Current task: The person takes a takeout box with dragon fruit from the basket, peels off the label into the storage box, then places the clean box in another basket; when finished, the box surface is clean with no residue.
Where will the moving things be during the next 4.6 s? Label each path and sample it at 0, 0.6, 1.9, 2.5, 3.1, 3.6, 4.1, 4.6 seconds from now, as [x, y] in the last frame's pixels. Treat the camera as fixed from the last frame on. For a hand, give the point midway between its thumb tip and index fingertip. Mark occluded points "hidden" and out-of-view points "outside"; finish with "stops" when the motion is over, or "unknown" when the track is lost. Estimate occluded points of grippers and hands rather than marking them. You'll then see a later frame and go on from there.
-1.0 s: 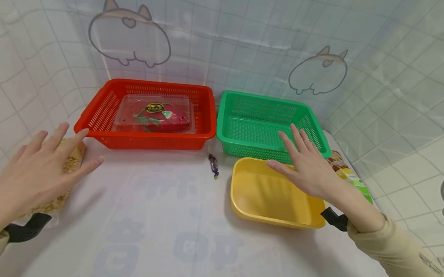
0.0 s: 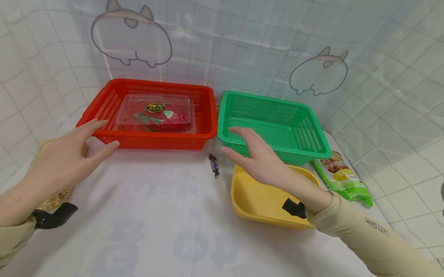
left hand: [103, 134] [111, 109] [121, 101] [125, 105] [126, 105] [125, 103] [124, 102] [123, 99]
right hand: [220, 138] [189, 116] [173, 104] [174, 107] [174, 107] [175, 106] stops

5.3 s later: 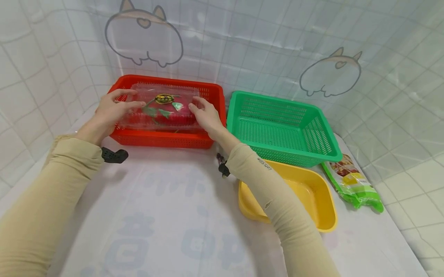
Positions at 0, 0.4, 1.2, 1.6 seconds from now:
black and gold oval label sticker: [164, 99] [163, 98] [161, 92] [161, 89]
left hand: [133, 94] [131, 93] [127, 86] [122, 82]
right hand: [184, 99] [183, 99] [185, 93] [188, 91]

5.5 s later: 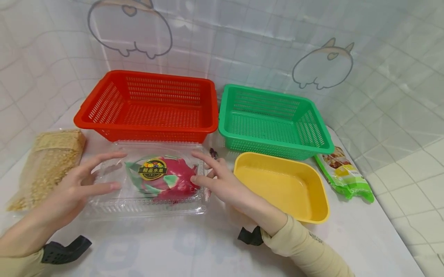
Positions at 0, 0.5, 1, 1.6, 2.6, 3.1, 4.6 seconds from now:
right hand: [184, 166] [184, 168] [182, 169] [164, 173] [145, 171] [146, 173] [151, 167]

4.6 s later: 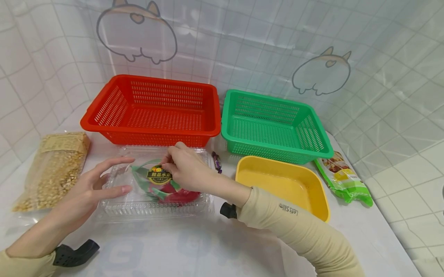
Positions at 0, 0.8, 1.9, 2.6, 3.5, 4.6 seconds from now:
black and gold oval label sticker: [160, 174] [160, 174] [160, 173] [161, 170] [165, 173] [171, 170]

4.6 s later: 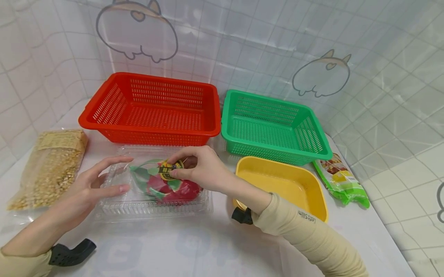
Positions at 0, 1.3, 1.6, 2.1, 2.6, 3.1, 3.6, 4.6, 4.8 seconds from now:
black and gold oval label sticker: [171, 170] [223, 154] [238, 156] [249, 162] [251, 171] [250, 178] stops
right hand: [162, 171] [215, 156] [230, 157] [242, 164] [244, 172] [243, 179] [244, 181] [241, 184] [240, 184]

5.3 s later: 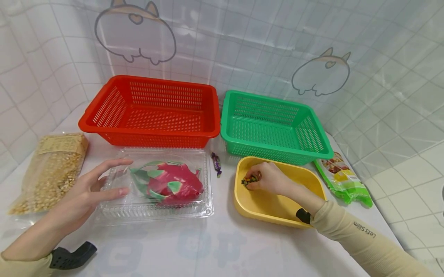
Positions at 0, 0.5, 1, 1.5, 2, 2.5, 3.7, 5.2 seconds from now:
right hand: [241, 185] [245, 185] [247, 185] [248, 185] [249, 185] [252, 187] [231, 156] [185, 175]

